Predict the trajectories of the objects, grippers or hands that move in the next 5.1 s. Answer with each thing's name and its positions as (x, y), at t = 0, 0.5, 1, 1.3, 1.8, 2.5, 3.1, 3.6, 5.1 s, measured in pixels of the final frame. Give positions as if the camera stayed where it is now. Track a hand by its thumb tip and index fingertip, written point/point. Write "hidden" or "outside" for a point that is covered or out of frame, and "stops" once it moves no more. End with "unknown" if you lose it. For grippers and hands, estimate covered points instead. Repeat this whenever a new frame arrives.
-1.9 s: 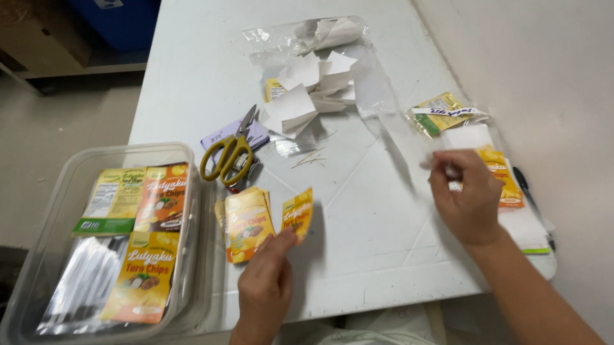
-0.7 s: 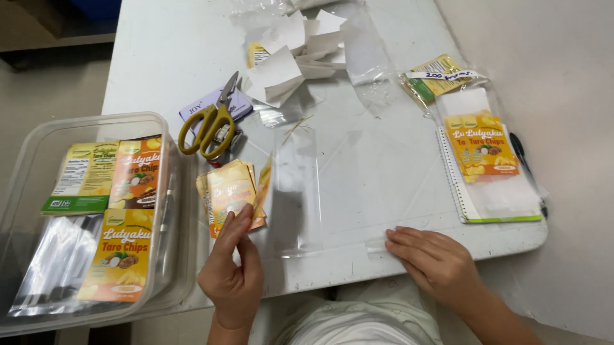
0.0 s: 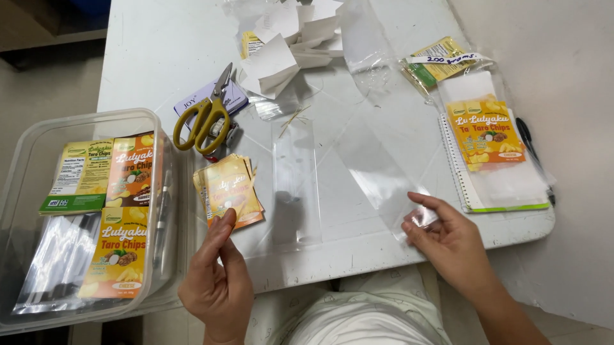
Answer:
yellow taro chips label: (210, 196) (220, 196) (225, 194) (227, 190) (233, 187) stops
clear plastic bag: (379, 182) (366, 184) stops
clear plastic bag: (296, 185) (296, 185) (297, 187) (285, 199) (299, 209) (337, 207) (315, 208) (307, 200) (307, 200)
pack of clear plastic bags: (366, 43) (366, 43) (366, 43) (366, 43) (366, 43) (366, 43) (366, 43) (363, 34) (362, 7)
left hand: (227, 241)/(227, 231) (206, 237)/(200, 226) (206, 235)/(199, 225) (212, 234)/(218, 214) (243, 229)/(253, 217) (240, 226)/(248, 215) (240, 225)/(248, 213) (243, 225)/(252, 213) (253, 224)/(261, 214)
right hand: (406, 227)/(410, 196) (339, 259)/(334, 225) (286, 278)/(279, 249) (296, 299)/(299, 264) (309, 285)/(305, 272) (363, 243)/(343, 232) (334, 264)/(322, 245) (391, 79)/(379, 71) (377, 40)/(382, 22)

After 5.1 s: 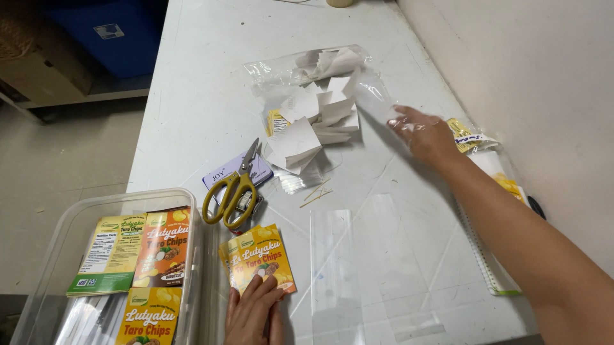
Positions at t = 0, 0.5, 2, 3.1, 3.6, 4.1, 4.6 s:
yellow taro chips label: (261, 264) (261, 264) (261, 264) (384, 303) (403, 331) (410, 333) (411, 331)
pack of clear plastic bags: (376, 98) (389, 111) (387, 119) stops
left hand: (275, 305)/(283, 293) (276, 307)/(283, 294) (280, 301)/(273, 283) outside (382, 322)/(380, 317) (383, 327)/(383, 324) (383, 326)/(382, 328)
right hand: (391, 125)/(394, 109) (410, 140)/(421, 128) (405, 195)/(397, 177) (377, 293)/(371, 278) (378, 312)/(379, 304) (384, 318)/(384, 311) (388, 321)/(386, 313)

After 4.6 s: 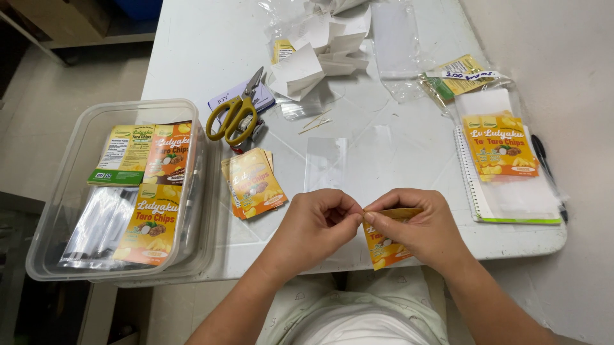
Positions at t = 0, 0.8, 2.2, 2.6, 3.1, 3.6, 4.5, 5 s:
yellow taro chips label: (390, 238) (392, 237) (390, 236) (393, 237) (394, 236) (394, 235) (371, 169) (385, 168)
white label backing paper: hidden hidden hidden hidden hidden hidden (371, 171) (390, 175)
left hand: (360, 218)/(359, 221) (353, 218)/(356, 220) (354, 215)/(360, 218) (356, 216)/(360, 219) (360, 214)/(359, 219) (354, 215)/(360, 219) (369, 202)/(366, 200) (362, 176)/(352, 177)
right hand: (368, 222)/(367, 217) (367, 219)/(364, 218) (368, 218)/(367, 214) (371, 221)/(368, 216) (371, 219)/(369, 214) (369, 218)/(377, 202) (389, 201)/(385, 191) (403, 201)/(399, 192)

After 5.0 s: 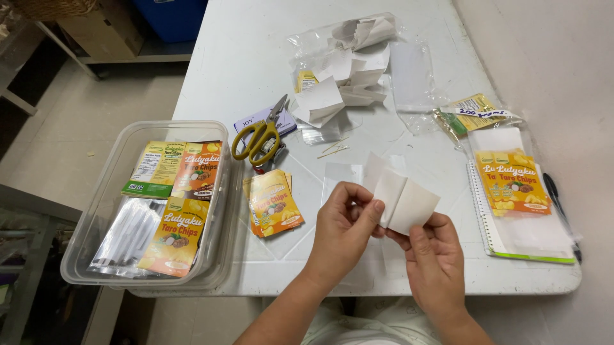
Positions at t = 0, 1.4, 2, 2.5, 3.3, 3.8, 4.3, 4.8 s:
yellow taro chips label: (401, 196) (397, 210) (396, 210) (394, 211) (400, 203) stops
left hand: (381, 203)/(371, 203) (368, 214)/(376, 206) (368, 211)/(375, 203) (381, 202)/(379, 198) (384, 215)/(385, 200) (382, 217)/(384, 201) (383, 218)/(384, 203) (384, 218)/(382, 196)

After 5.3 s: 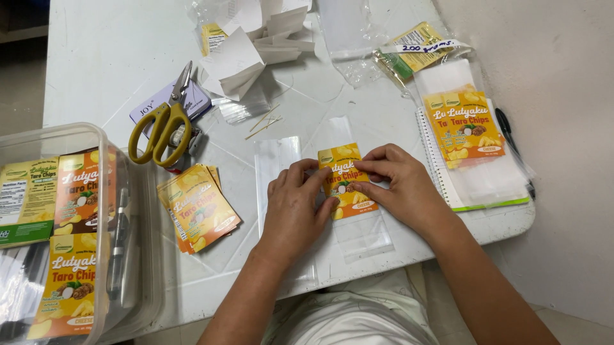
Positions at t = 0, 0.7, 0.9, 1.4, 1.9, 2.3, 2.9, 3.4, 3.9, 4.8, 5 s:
yellow taro chips label: (347, 181) (348, 180) (346, 181) (347, 181) (347, 180) (348, 182) (348, 177) (342, 174) (341, 181) (438, 122) (464, 127)
clear plastic bag: (351, 191) (351, 191) (351, 191) (351, 191) (351, 191) (351, 191) (351, 191) (351, 191) (346, 194) (441, 132) (466, 136)
white label backing paper: hidden hidden hidden hidden hidden hidden hidden (373, 215) (274, 88) (229, 60) (229, 60)
left hand: (332, 198)/(327, 171) (332, 197)/(328, 170) (332, 197)/(327, 170) (332, 197)/(328, 170) (333, 199)/(329, 172) (332, 199)/(329, 176) (340, 215)/(342, 213) (354, 239)/(350, 240) (247, 105)/(253, 94) (198, 199)/(194, 178) (227, 234)/(200, 208)
right hand: (355, 187)/(353, 163) (354, 186)/(352, 162) (354, 186)/(351, 162) (355, 186)/(352, 162) (355, 187)/(351, 165) (345, 165)/(344, 155) (331, 165)/(333, 160) (330, 167)/(331, 161) (320, 212)/(321, 172) (443, 133)/(458, 86) (476, 129)/(484, 97)

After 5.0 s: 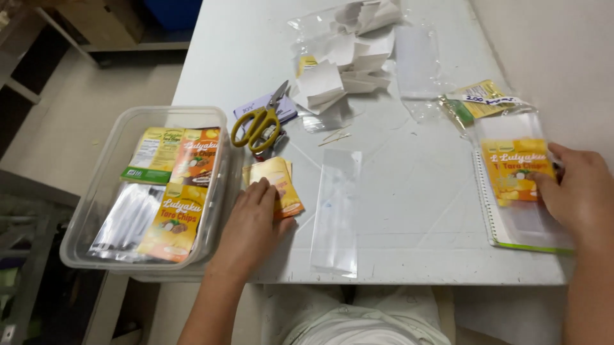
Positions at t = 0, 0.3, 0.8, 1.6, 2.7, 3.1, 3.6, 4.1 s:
clear plastic bag: (337, 214) (337, 214) (338, 209) (340, 209) (383, 206) stops
yellow taro chips label: (276, 188) (275, 186) (264, 182) (278, 180) (356, 185) (393, 170) (387, 152) (386, 161)
left hand: (291, 217)/(274, 191) (281, 212)/(279, 194) (257, 206)/(261, 194) (258, 209)/(263, 196) (327, 214)/(343, 205) (356, 152)/(355, 142) (361, 129)/(363, 128) (366, 143)/(367, 142)
right hand: (533, 173)/(543, 147) (420, 204)/(419, 177) (321, 272)/(320, 243) (313, 289)/(316, 253) (396, 212)/(378, 202) (401, 160)/(396, 152) (415, 113)/(389, 117) (382, 137)/(377, 139)

